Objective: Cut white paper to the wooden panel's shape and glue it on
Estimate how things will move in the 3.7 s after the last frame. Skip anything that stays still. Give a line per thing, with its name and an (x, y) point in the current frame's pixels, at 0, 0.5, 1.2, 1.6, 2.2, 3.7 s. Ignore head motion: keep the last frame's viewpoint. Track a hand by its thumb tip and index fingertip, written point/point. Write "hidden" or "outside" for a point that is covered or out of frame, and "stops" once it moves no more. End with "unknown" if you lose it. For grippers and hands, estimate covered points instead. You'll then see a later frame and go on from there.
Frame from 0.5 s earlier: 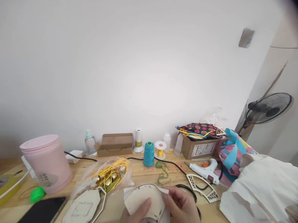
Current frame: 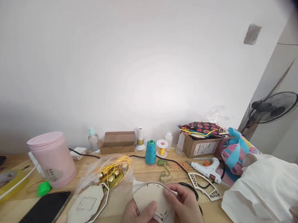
fan-shaped wooden panel: (152, 199) (154, 200) (149, 219) (148, 222) (153, 222) (154, 188)
small white paper sheet: (153, 203) (155, 205) (149, 217) (148, 221) (153, 219) (162, 220)
left hand: (157, 199)/(155, 180) (149, 189)/(152, 188) (140, 209)/(135, 213) (135, 214)/(133, 215) (135, 214)/(144, 208) (151, 200)/(156, 190)
right hand: (165, 189)/(163, 190) (164, 190)/(162, 195) (164, 208)/(162, 215) (165, 216)/(162, 217) (172, 204)/(165, 206) (168, 184)/(171, 187)

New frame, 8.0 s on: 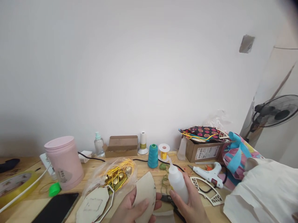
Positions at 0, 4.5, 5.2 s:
white glue bottle with yellow label: (178, 183) (187, 175) (186, 181)
right hand: (170, 188)/(172, 174) (184, 173)/(186, 179) (180, 185)/(175, 171)

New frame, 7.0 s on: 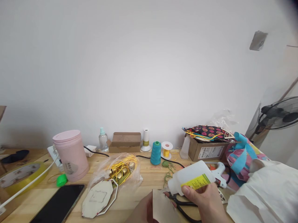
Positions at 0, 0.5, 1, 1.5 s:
white glue bottle with yellow label: (190, 178) (191, 178) (191, 179) (189, 187)
right hand: (182, 184)/(181, 176) (182, 184)/(179, 171) (182, 185)/(180, 170) (180, 201)/(181, 182)

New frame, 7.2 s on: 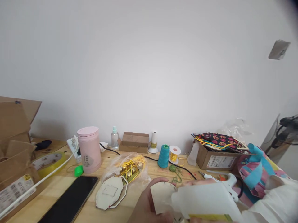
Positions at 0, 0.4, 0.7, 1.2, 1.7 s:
fan-shaped wooden panel: (164, 198) (167, 197) (160, 185) stops
white glue bottle with yellow label: (204, 203) (210, 190) (214, 181) (207, 195) (209, 190)
left hand: (172, 220)/(166, 182) (171, 216)/(164, 181) (162, 191)/(155, 172) (165, 193)/(155, 171) (166, 193)/(155, 171)

